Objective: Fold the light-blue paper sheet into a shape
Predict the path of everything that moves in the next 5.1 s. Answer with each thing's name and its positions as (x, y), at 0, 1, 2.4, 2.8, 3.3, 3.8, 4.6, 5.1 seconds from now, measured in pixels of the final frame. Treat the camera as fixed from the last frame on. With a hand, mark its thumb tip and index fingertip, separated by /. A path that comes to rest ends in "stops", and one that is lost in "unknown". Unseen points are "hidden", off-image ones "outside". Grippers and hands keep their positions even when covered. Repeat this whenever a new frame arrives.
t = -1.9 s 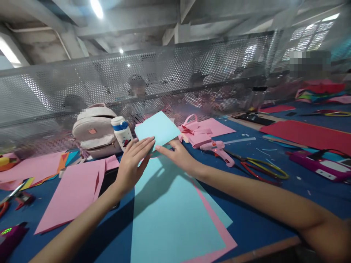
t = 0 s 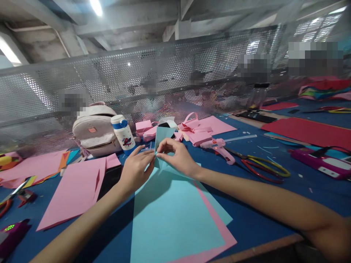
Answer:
creased light-blue paper sheet: (163, 150) (174, 167) (177, 167) (176, 167) (176, 166) (180, 168) (176, 168) (174, 174)
left hand: (152, 158)/(158, 159) (154, 159)/(161, 157) (156, 161)/(166, 155) (156, 160)/(165, 154) (154, 161)/(167, 151) (160, 174)/(166, 156) (155, 160)/(148, 146) (155, 165)/(150, 146)

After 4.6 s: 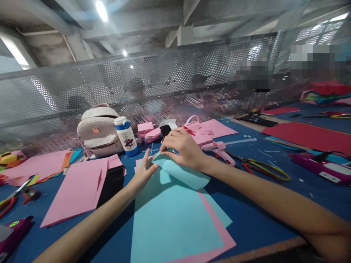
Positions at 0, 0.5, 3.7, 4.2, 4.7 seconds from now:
creased light-blue paper sheet: (177, 169) (175, 175) (156, 165) (155, 167) (157, 164)
right hand: (161, 152)/(163, 153) (159, 156)/(161, 157) (163, 153)/(166, 153) (162, 157)/(170, 159) (161, 159)/(160, 156)

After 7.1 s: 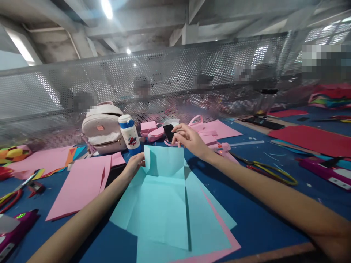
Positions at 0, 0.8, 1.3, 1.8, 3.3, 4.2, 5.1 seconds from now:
creased light-blue paper sheet: (158, 196) (158, 192) (158, 192) (151, 188) (150, 179) (155, 174) (153, 172)
right hand: (174, 135)/(172, 135) (181, 151)/(171, 145) (181, 161)/(167, 163) (179, 165)/(180, 167) (179, 194)/(178, 195) (180, 183)/(180, 183) (186, 193)/(180, 194)

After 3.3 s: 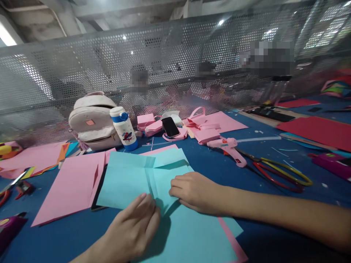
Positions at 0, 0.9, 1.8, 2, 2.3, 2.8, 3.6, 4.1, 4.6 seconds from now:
creased light-blue paper sheet: (145, 180) (151, 174) (149, 173) (149, 172) (150, 173) (147, 183) (142, 211) (146, 214) (161, 242)
left hand: (152, 219)/(160, 208) (152, 189)/(153, 193) (156, 200)/(158, 195) (149, 200)/(150, 197) (144, 199)/(148, 199) (145, 191)/(137, 195) (166, 200)/(154, 201) (171, 199)/(156, 204) (182, 225)/(191, 194)
right hand: (179, 196)/(177, 198) (180, 184)/(179, 183) (186, 194)/(179, 196) (200, 196)/(196, 200) (208, 194)/(211, 200) (181, 180)/(173, 172) (178, 201)/(176, 201) (178, 200)/(168, 190) (179, 193)/(175, 184)

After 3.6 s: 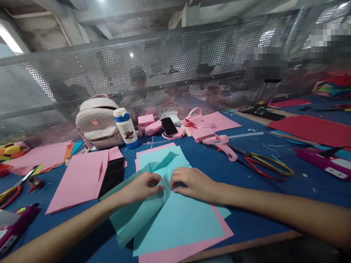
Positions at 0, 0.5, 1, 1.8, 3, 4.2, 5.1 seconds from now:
creased light-blue paper sheet: (144, 197) (147, 199) (159, 215) (173, 188) (170, 180) stops
left hand: (164, 188)/(154, 189) (169, 187)/(156, 191) (177, 203)/(185, 180) (149, 161)/(146, 167) (147, 159)/(145, 170) (148, 159)/(145, 170) (149, 161)/(152, 166)
right hand: (175, 190)/(174, 191) (175, 189)/(167, 181) (176, 182)/(172, 175) (174, 159)/(171, 151) (174, 164)/(176, 165) (175, 164)/(174, 165) (165, 166)/(167, 164)

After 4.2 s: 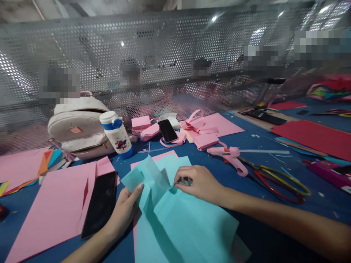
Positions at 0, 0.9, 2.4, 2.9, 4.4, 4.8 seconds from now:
creased light-blue paper sheet: (178, 210) (176, 213) (169, 149) (160, 166) (147, 155) (141, 154)
left hand: (146, 183)/(142, 195) (147, 186)/(151, 189) (152, 194)/(157, 176) (158, 181)/(165, 172) (136, 160)/(140, 144) (139, 161)/(147, 151)
right hand: (179, 185)/(177, 186) (167, 189)/(168, 186) (170, 176)/(168, 173) (166, 179)/(166, 180) (147, 157)/(143, 157) (149, 159)/(146, 161)

